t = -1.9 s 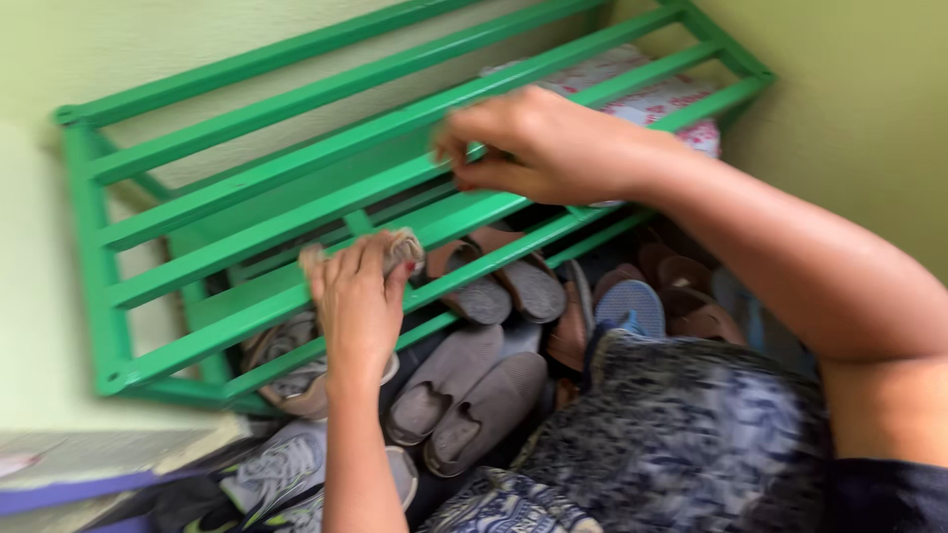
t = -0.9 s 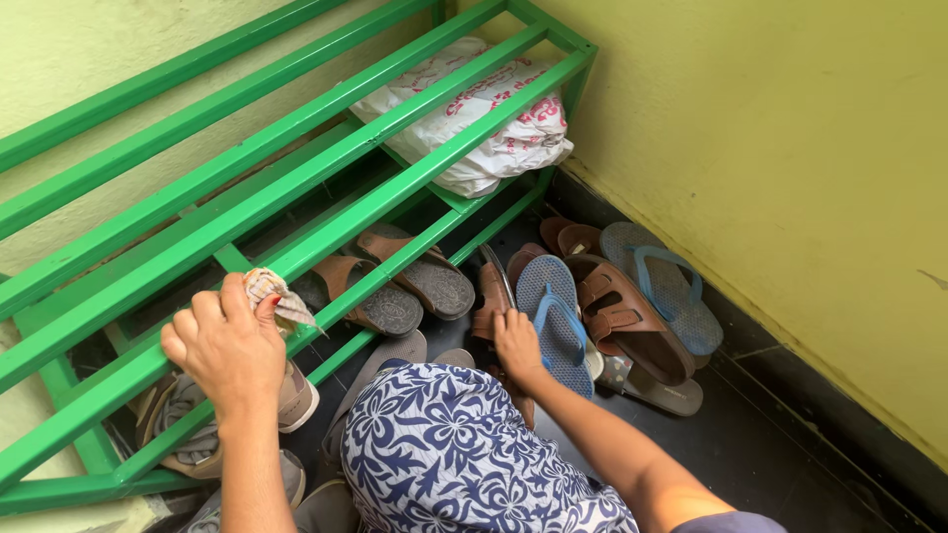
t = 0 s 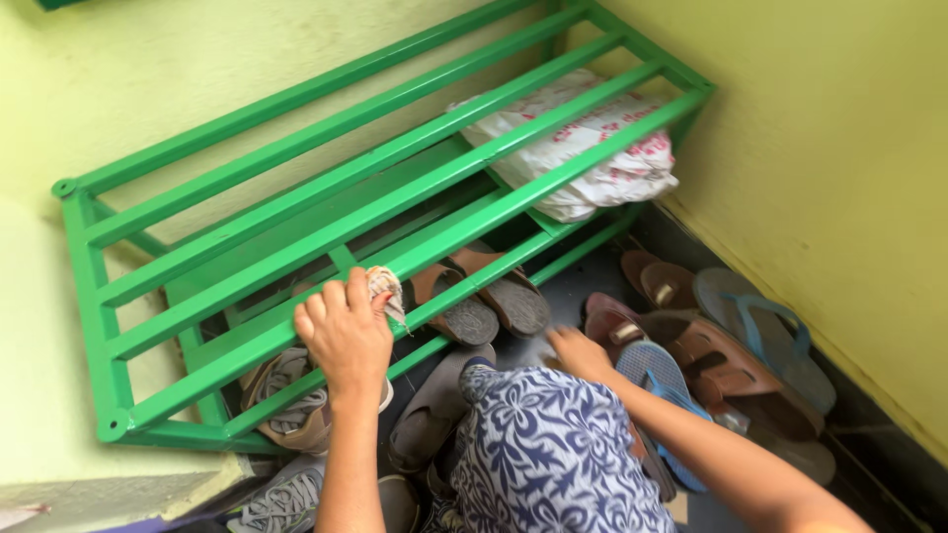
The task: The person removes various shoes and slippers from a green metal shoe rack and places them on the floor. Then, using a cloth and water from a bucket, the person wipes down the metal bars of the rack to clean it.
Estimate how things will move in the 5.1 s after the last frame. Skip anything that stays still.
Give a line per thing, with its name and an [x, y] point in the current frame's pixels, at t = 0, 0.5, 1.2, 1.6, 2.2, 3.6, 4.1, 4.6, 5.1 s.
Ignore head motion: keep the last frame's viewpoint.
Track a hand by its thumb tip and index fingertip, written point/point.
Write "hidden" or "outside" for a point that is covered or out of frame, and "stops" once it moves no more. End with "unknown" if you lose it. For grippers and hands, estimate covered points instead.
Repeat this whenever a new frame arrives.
orange checked cloth: [385, 292] [392, 283] [399, 285] [402, 295] [382, 433] [397, 368] [306, 327] [288, 349] [313, 327]
pair of tan-strapped sandals with grey soles: [477, 296] [484, 292] [741, 324] [767, 338] stops
left hand: [387, 293]/[358, 269] [388, 290]/[360, 265] [387, 287]/[364, 263] [392, 302]/[373, 262] [267, 323]/[255, 306] [312, 345]/[319, 347] [147, 342]/[145, 339] [120, 364]/[117, 365] [302, 302]/[285, 289]
right hand: [545, 359]/[554, 345] [460, 281]/[471, 277] [731, 314]/[729, 307] [712, 283]/[723, 259] [459, 368]/[382, 353] [401, 368]/[385, 352] [333, 246]/[327, 241] [353, 276]/[348, 256] [369, 270]/[293, 262]

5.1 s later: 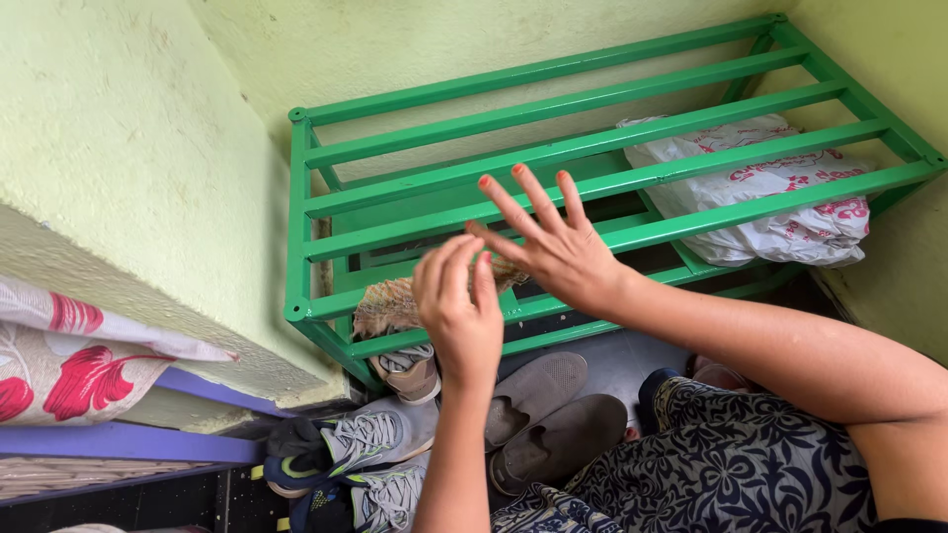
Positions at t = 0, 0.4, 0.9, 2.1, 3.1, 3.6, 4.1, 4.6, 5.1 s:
white plastic bag with pink print: [748, 190] [748, 190] [748, 190] [750, 183] [727, 233] [727, 236] outside outside outside
left hand: [481, 258]/[472, 244] [531, 267]/[489, 260] [435, 274]/[378, 257] [522, 287]/[513, 264] [528, 287]/[519, 266] [524, 285]/[516, 263] [510, 277]/[510, 254] [512, 277]/[505, 257] [454, 288]/[445, 267]
right hand: [529, 250]/[474, 225] [504, 275]/[458, 251] [522, 277]/[454, 257] [730, 243]/[788, 214] [803, 270]/[857, 292] [800, 285]/[806, 277] outside outside [870, 528]/[808, 503]

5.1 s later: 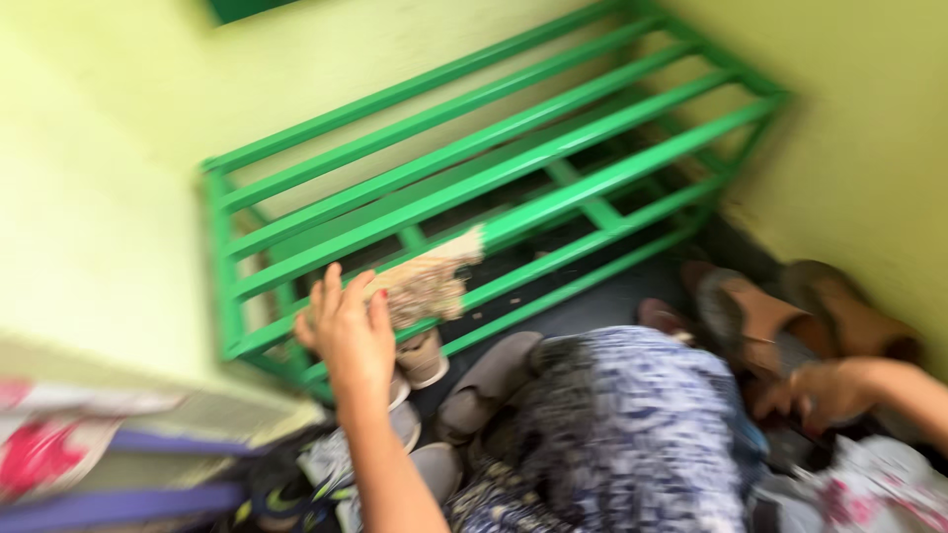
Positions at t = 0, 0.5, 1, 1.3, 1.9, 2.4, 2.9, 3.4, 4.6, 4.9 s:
orange checked cloth: [419, 281] [419, 281] [416, 292] [399, 243] [440, 209] [413, 210] stops
pair of brown sneakers stuffed with socks: [412, 360] [412, 360] [412, 360] [412, 360] [412, 360] [412, 360] [413, 331] [421, 337] [459, 367] [463, 367]
left hand: [379, 294]/[367, 275] [301, 314]/[290, 306] [316, 314]/[299, 306] [299, 304]/[288, 297] [300, 305]/[292, 298] [308, 307]/[296, 298] [314, 309]/[298, 295] [318, 309]/[299, 295] [319, 298]/[310, 292] [325, 294]/[317, 292]
right hand: [806, 431]/[753, 422] [425, 242]/[418, 232] [423, 247]/[451, 247] [398, 159]/[409, 166] [438, 182]/[435, 168] [420, 275]/[397, 269] [434, 371]/[395, 356] [423, 375]/[405, 359] [456, 417]/[488, 368] [476, 407]/[478, 362]

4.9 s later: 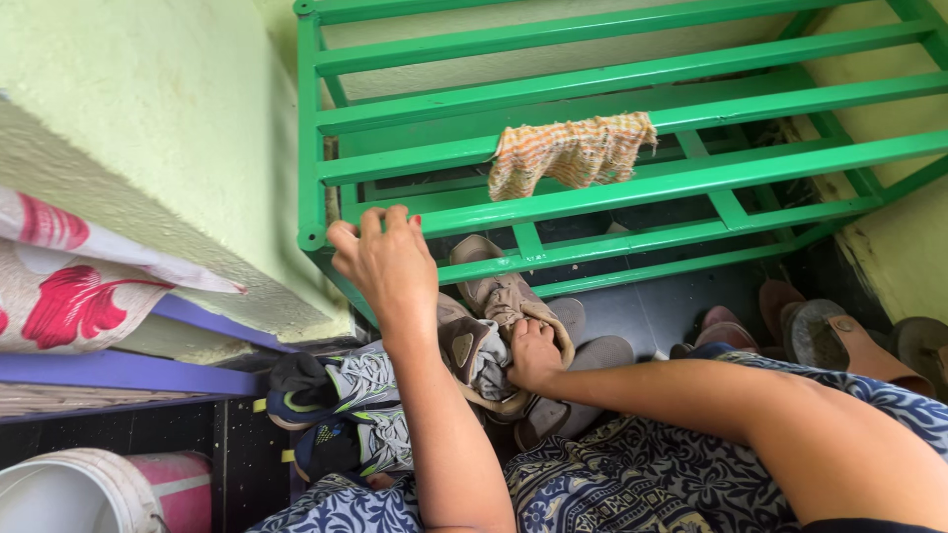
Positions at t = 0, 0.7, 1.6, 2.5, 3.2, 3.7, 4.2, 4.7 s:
pair of brown sneakers stuffed with socks: [496, 326] [495, 329] [513, 338] [518, 346] [521, 347] [559, 348] [817, 331] outside
left hand: [414, 221]/[404, 217] [427, 217]/[424, 214] [440, 223]/[430, 210] [459, 227]/[443, 206] [452, 229]/[443, 205] [454, 227]/[446, 204] [439, 226]/[434, 202] [421, 221]/[421, 210]
right hand: [510, 371]/[522, 328] [508, 383]/[523, 336] [533, 376]/[546, 337] [546, 344]/[531, 322] [594, 378]/[560, 358] [622, 361]/[594, 344] [815, 355]/[782, 326] outside

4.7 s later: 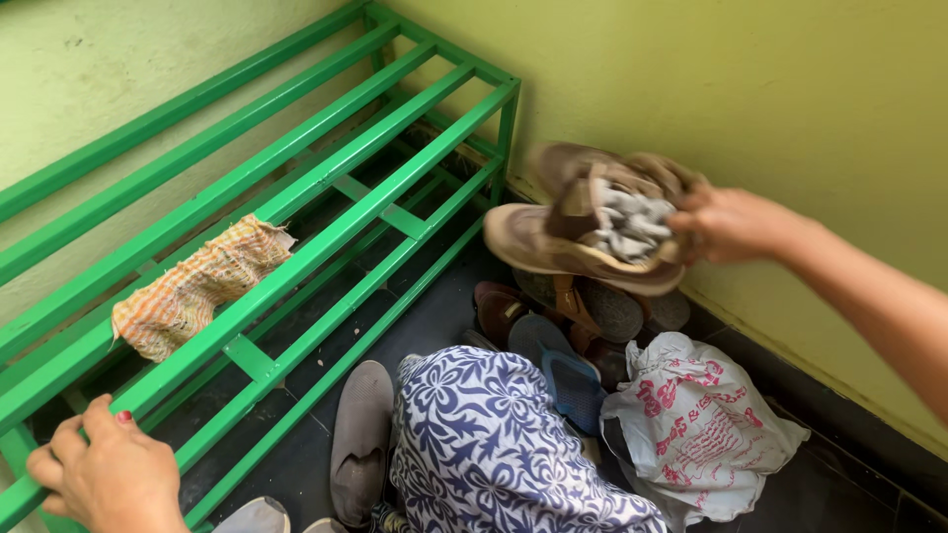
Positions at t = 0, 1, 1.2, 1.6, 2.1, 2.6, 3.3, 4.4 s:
orange checked cloth: [203, 284] [203, 284] [203, 284] [203, 284] [195, 311] [184, 195] [178, 295] [120, 349]
pair of brown sneakers stuffed with socks: [600, 219] [622, 266] [622, 268] [426, 349] [426, 349] hidden hidden hidden
left hand: [125, 434]/[119, 423] [138, 435]/[121, 425] [151, 434]/[124, 414] [127, 445]/[88, 429] [131, 446]/[92, 424] [131, 444]/[90, 426] [134, 446]/[98, 423] [139, 445]/[94, 430]
right hand: [691, 261]/[672, 235] [691, 298]/[695, 274] [653, 277]/[668, 251] [355, 229]/[347, 211] [205, 270]/[207, 258] [139, 160]/[144, 148] [185, 318]/[152, 303] [124, 363]/[90, 351]

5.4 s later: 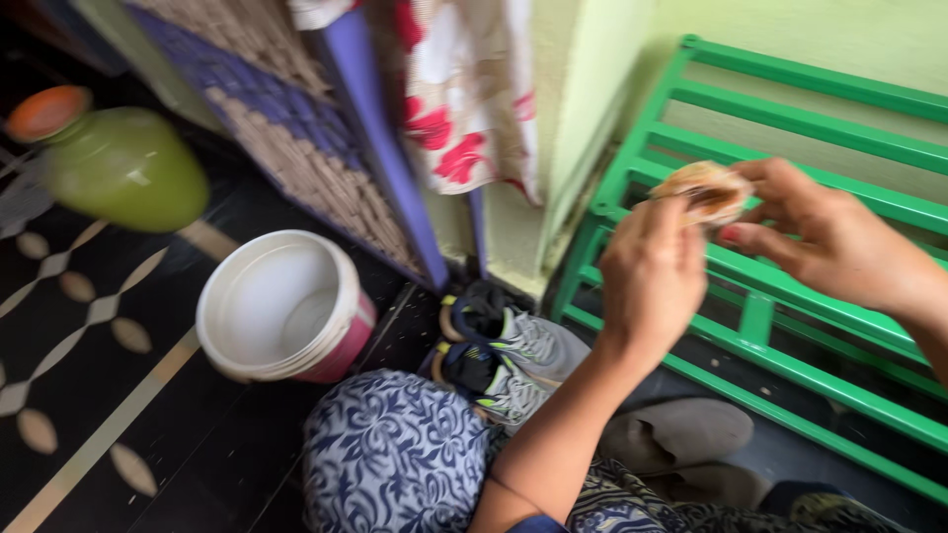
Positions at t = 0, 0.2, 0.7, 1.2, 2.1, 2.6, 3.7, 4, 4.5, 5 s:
orange checked cloth: [699, 194] [789, 164] [336, 242] [265, 327] [265, 327] [317, 357] [276, 323] [270, 322] [301, 313] [340, 273]
white and pink plastic bucket: [284, 308] [284, 308] [284, 308] [278, 316] [317, 347] [326, 350] [321, 351] [329, 341] [323, 327] [283, 295]
left hand: [699, 221]/[690, 196] [756, 229]/[758, 198] [344, 246]/[353, 235] [243, 307]/[205, 288] [242, 314]/[244, 310] [260, 291]/[264, 286] [246, 305]/[251, 303] [260, 287]/[256, 287] [255, 295]/[240, 305] [228, 303]/[221, 320]
right hand: [741, 233]/[729, 193] [709, 238]/[693, 213] [544, 278]/[535, 278] [340, 315]/[328, 311] [368, 368]/[367, 359] [340, 398]/[336, 360] [292, 331]/[314, 338] [287, 322]/[316, 332] [310, 316]/[329, 319] [428, 290]/[407, 269]

